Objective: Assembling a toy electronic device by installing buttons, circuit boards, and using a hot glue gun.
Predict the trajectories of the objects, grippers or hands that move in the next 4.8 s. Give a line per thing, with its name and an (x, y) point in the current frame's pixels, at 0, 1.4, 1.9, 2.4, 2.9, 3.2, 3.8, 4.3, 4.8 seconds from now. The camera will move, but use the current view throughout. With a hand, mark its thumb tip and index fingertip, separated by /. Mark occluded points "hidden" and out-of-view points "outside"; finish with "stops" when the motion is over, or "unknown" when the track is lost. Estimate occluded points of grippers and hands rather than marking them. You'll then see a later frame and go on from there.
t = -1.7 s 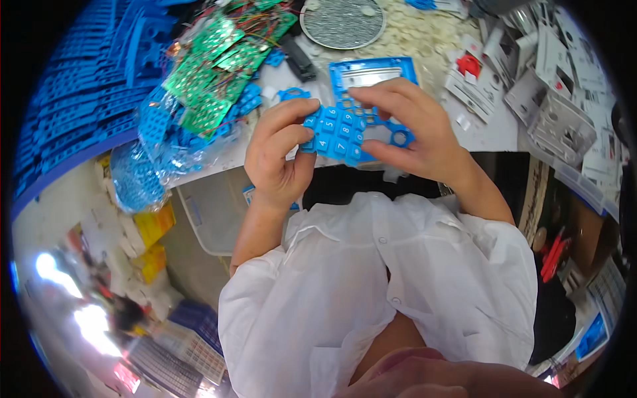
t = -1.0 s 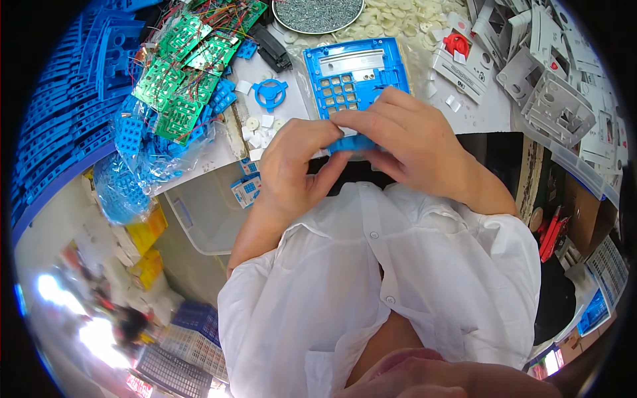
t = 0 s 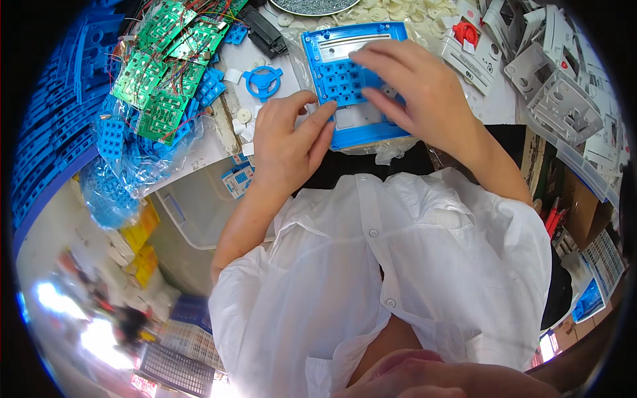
left hand: (328, 127)/(332, 108) (324, 153)/(343, 102) (278, 111)/(276, 77) (278, 101)/(271, 78) (182, 24)/(176, 2) outside outside unknown
right hand: (371, 96)/(356, 59) (375, 160)/(352, 102) (362, 159)/(335, 104) (361, 156)/(335, 98) (357, 156)/(332, 98) (382, 153)/(369, 102) (419, 133)/(419, 110) stops

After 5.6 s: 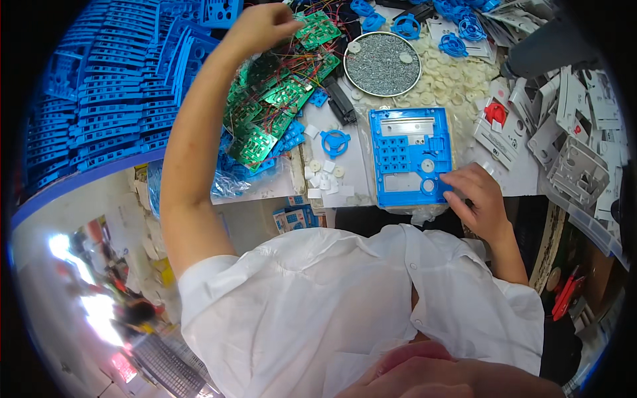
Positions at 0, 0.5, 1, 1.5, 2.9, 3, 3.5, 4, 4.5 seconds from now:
green and brown circuit board with wires: (317, 30) (323, 37) (321, 8) (409, 145) (398, 155) (402, 159) (401, 208) (406, 179) (412, 197)
left hand: (290, 23)/(275, 25) (308, 19)/(299, 19) (270, 10)/(275, 15) (348, 223)/(341, 195) (379, 158)/(390, 157) (387, 167)/(397, 165) (385, 180)/(405, 181) (395, 189)/(404, 174) (398, 210)/(410, 195)
right hand: (446, 196)/(445, 179) (448, 206)/(447, 191) (447, 188)/(445, 167) (426, 153)/(419, 131) (423, 175)/(424, 151) (424, 162)/(422, 142) (446, 167)/(428, 156) (439, 155)/(417, 125) (429, 154)/(422, 147)

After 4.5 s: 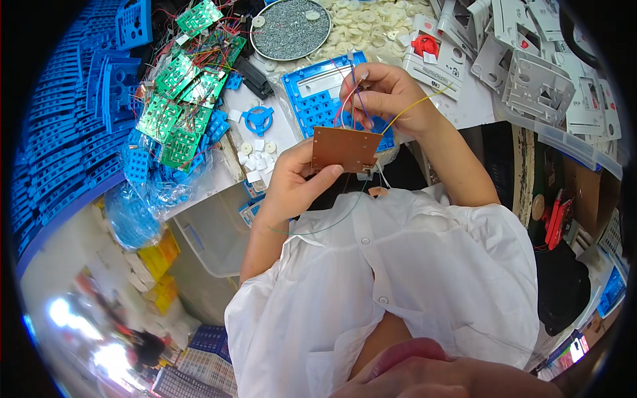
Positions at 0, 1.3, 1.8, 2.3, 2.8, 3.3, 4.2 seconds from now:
green and brown circuit board with wires: (345, 149) (290, 115) (299, 113) (301, 138) (307, 102) (324, 114) (329, 110)
left hand: (337, 168)/(346, 149) (280, 126)/(282, 107) (280, 120)/(290, 91) (288, 148)/(291, 124) (293, 123)/(299, 103) (312, 169)/(302, 135) (343, 186)/(331, 151)
right hand: (353, 99)/(344, 94) (362, 146)/(352, 115) (335, 134)/(326, 120) (340, 196)/(315, 130) (312, 98)/(295, 78) (328, 110)/(317, 92) (332, 103)/(325, 87)

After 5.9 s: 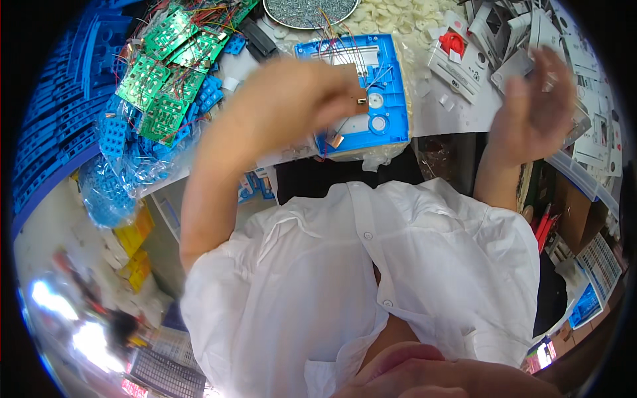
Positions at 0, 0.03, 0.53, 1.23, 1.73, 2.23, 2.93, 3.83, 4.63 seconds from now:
gray electric screwdriver: hidden hidden hidden (536, 132) (514, 143) (477, 108) (439, 130) (491, 65) (476, 46)
left hand: (344, 92)/(342, 68) (345, 64)/(341, 47) outside (364, 130)/(364, 125) (362, 135)/(356, 131) (320, 112)/(312, 115) (329, 116)/(328, 116) outside (330, 70)/(315, 73)
right hand: (474, 74)/(509, 49) (510, 56)/(557, 43) unknown

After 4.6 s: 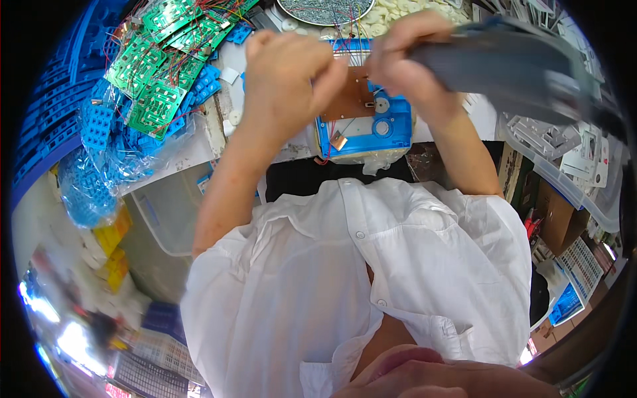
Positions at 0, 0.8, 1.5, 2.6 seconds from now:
gray electric screwdriver: (498, 68) (465, 56) (425, 27) hidden
left hand: (341, 69)/(326, 71) (333, 121)/(330, 107) (331, 119)/(331, 102) (349, 101)/(350, 92)
right hand: (395, 67)/(397, 46) (335, 77)/(343, 54) (317, 51)/(337, 59) (390, 76)/(396, 71)

